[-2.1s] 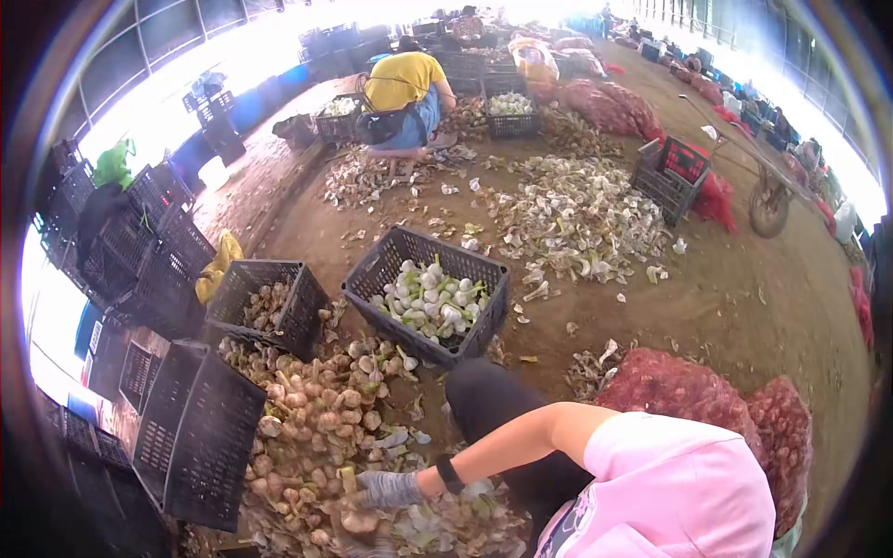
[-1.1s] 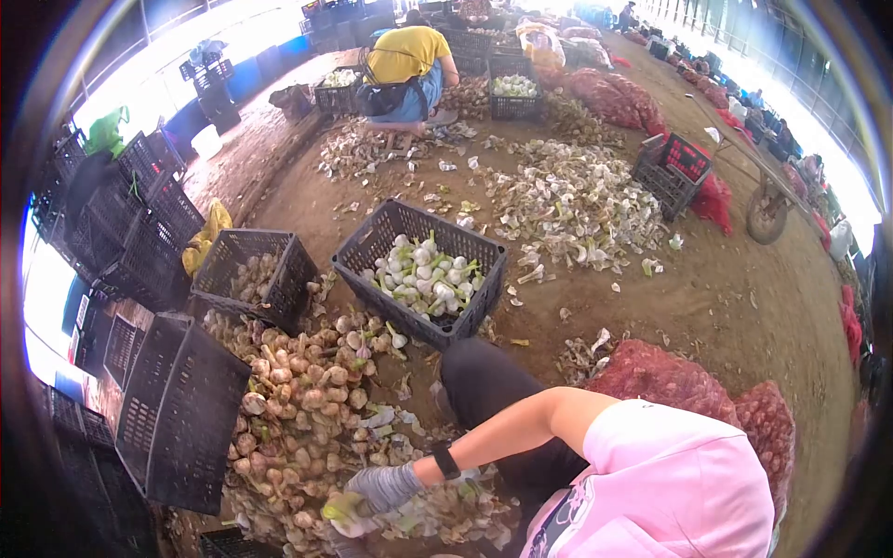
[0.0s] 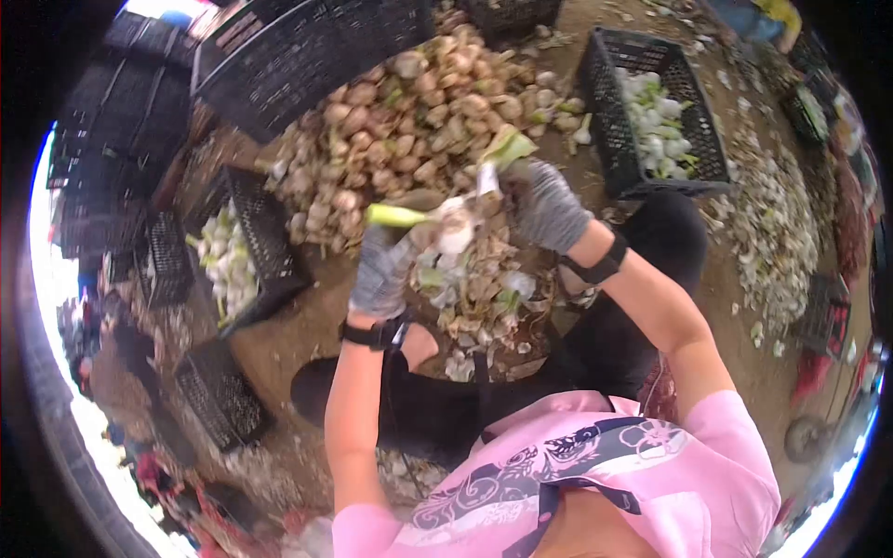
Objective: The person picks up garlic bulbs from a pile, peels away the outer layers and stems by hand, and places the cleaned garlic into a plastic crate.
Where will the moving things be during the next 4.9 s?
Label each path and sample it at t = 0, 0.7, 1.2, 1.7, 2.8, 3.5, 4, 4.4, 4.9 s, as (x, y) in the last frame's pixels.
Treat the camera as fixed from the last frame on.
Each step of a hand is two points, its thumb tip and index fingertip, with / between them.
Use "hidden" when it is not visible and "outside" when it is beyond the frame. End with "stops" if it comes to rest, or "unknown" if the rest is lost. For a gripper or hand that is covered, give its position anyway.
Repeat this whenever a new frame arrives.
garlic bulb with green stem: (449, 227) (449, 236) (442, 232) (412, 215) (421, 205) (428, 209) (427, 216) (426, 219) (400, 230)
left hand: (432, 227)/(429, 202) (436, 222)/(437, 199) (432, 220)/(430, 204) (380, 215)/(401, 198) (394, 211)/(403, 205) (400, 208)/(411, 207) (400, 206)/(408, 212) (398, 210)/(406, 217) (365, 216)/(386, 215)
right hand: (505, 167)/(496, 172) (456, 211)/(466, 196) (464, 219)/(456, 195) (475, 250)/(459, 244) (440, 210)/(445, 194) (453, 206)/(446, 187) (452, 218)/(442, 195) (464, 248)/(462, 225) (473, 220)/(469, 201)

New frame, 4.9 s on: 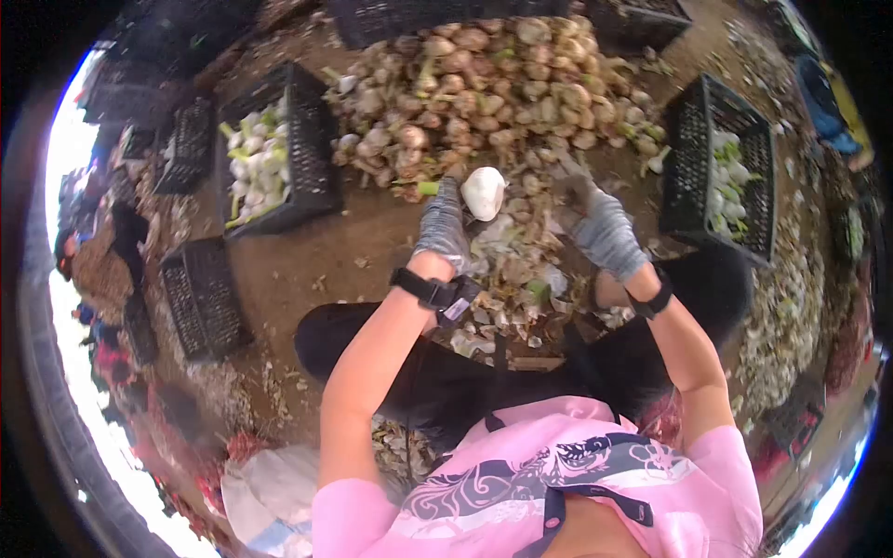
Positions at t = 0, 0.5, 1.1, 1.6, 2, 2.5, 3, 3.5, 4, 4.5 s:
garlic bulb with green stem: (481, 193) (270, 176) hidden hidden hidden hidden hidden hidden hidden hidden
garlic bulb with green stem: hidden hidden (531, 164) (577, 174) (567, 191) (532, 202) (561, 202) (555, 199) (527, 180) (546, 192)
left hand: (451, 164)/(470, 171) (284, 157)/(291, 156) (540, 189)/(529, 174) (588, 197)/(573, 153) (581, 225)/(562, 169) (514, 158)/(545, 185) (572, 204)/(558, 179) (544, 186)/(552, 171) (505, 173)/(522, 174) (522, 186)/(526, 189)
right hand: (563, 212)/(565, 192) (548, 239)/(554, 229) (577, 249)/(576, 240) (596, 173)/(598, 158) (593, 185)/(581, 177) (569, 221)/(564, 194) (584, 203)/(582, 178) (567, 213)/(563, 201) (610, 263)/(587, 253) (566, 215)/(571, 185)

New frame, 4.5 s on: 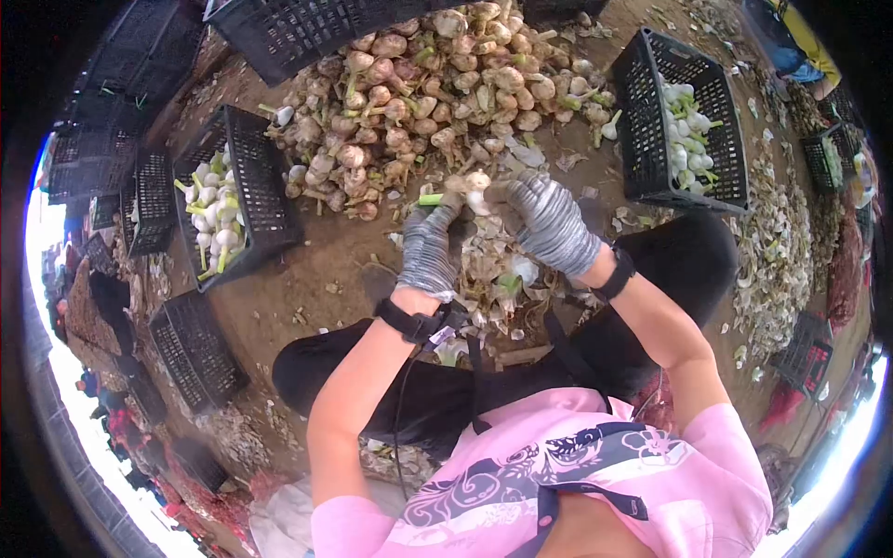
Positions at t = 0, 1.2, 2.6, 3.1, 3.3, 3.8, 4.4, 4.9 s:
left hand: (450, 191)/(456, 193) (471, 206)/(466, 190) (434, 199)/(410, 172) (488, 220)/(456, 166) (487, 219)/(453, 165) (452, 200)/(443, 169) (408, 175)/(429, 166) (445, 192)/(444, 172)
right hand: (501, 212)/(500, 179) (526, 174)/(522, 162) (487, 162)/(481, 151) (486, 173)/(482, 163) (486, 171)/(479, 162) (480, 183)/(479, 171) (492, 193)/(481, 182) (519, 168)/(509, 156)

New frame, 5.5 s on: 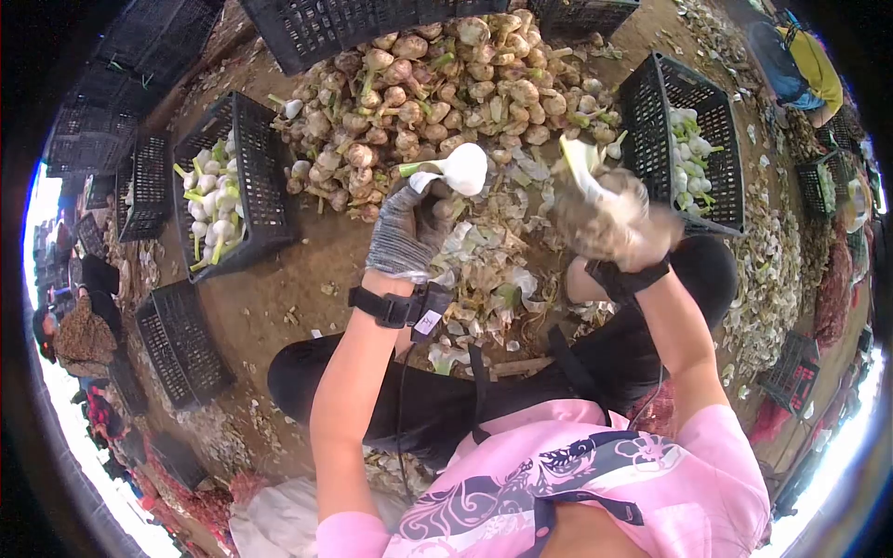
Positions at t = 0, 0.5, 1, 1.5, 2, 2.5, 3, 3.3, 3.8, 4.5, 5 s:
garlic bulb with green stem: (465, 169) (493, 215) (645, 140) hidden hidden hidden hidden hidden hidden hidden hidden
small pinkish garlic bulb: hidden hidden hidden hidden (474, 172) (493, 186) (489, 188) (469, 203) (487, 196) (482, 195) (494, 207)
left hand: (424, 184)/(433, 168) (477, 203)/(474, 189) (542, 327)/(555, 299) (511, 277)/(501, 253) (482, 209)/(455, 169) (515, 216)/(488, 159) (467, 185)/(491, 173) (454, 177)/(494, 201) (493, 198)/(491, 174) (475, 195)/(472, 181) (482, 199)/(483, 192)
right hand: (635, 194)/(572, 176) (506, 210)/(489, 201) (653, 154)/(635, 136) (479, 176)/(480, 169) (497, 169)/(487, 155) (519, 170)/(507, 155) (525, 183)/(517, 169) (519, 199)/(507, 186) (528, 176)/(517, 176) (527, 175)/(521, 155) (514, 182)/(505, 172)

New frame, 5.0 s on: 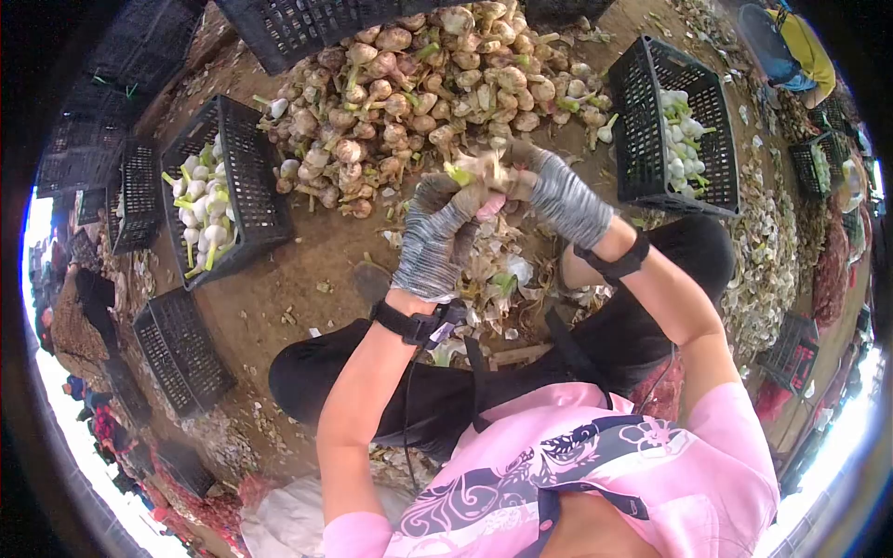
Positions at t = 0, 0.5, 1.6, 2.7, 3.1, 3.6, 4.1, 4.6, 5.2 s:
small pinkish garlic bulb: (486, 198) (486, 201) (490, 189) (486, 197) (484, 192) (514, 209) (697, 134) hidden hidden
large garlic bulb with thick green stem: hidden hidden hidden hidden hidden hidden hidden (460, 142) (483, 182)
left hand: (473, 191)/(474, 183) (479, 195)/(472, 179) (478, 200)/(486, 182) (474, 191)/(473, 175) (469, 187)/(469, 175) (498, 198)/(493, 181) (496, 204)/(497, 193) (463, 167)/(445, 151) (522, 215)/(481, 148)
right hand: (505, 172)/(496, 161) (500, 180)/(500, 161) (537, 154)/(525, 145) (511, 172)/(498, 173) (517, 184)/(510, 179) (530, 179)/(517, 171) (571, 88)/(563, 80) (467, 159)/(473, 124) (519, 162)/(507, 149)

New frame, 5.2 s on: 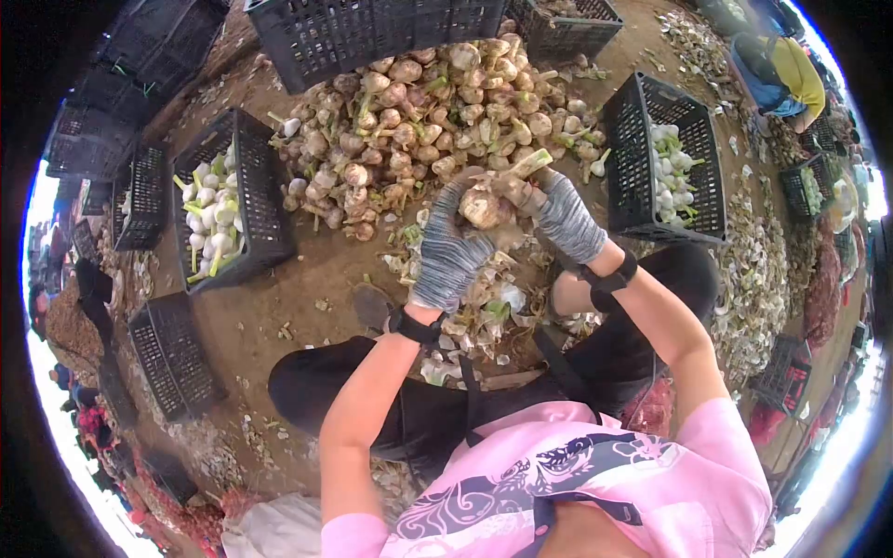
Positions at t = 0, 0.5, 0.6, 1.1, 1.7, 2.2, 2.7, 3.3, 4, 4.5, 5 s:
large garlic bulb with thick green stem: (484, 205) (483, 213) (474, 214) (476, 205) (493, 225) (456, 185) (453, 197) (300, 184) hidden hidden hidden
garlic bulb with ragged stem: hidden hidden hidden hidden hidden hidden hidden hidden (533, 120) (466, 203) (458, 200)
left hand: (517, 235)/(483, 174) (494, 217)/(479, 179) (448, 191)/(479, 190) (480, 205)/(469, 183) (473, 227)/(473, 205) (425, 187)/(438, 173) (421, 201)/(430, 194) (277, 195)/(284, 186) (343, 172)/(348, 167) (490, 231)/(457, 171) (457, 209)/(450, 176)
right hand: (517, 188)/(507, 176) (516, 204)/(507, 189) (512, 213)/(505, 199) (510, 213)/(504, 185) (523, 186)/(516, 187) (507, 202)/(506, 190) (492, 200)/(499, 164) (522, 211)/(522, 209) (522, 138)/(524, 136) (481, 184)/(481, 182) (497, 196)/(490, 183)

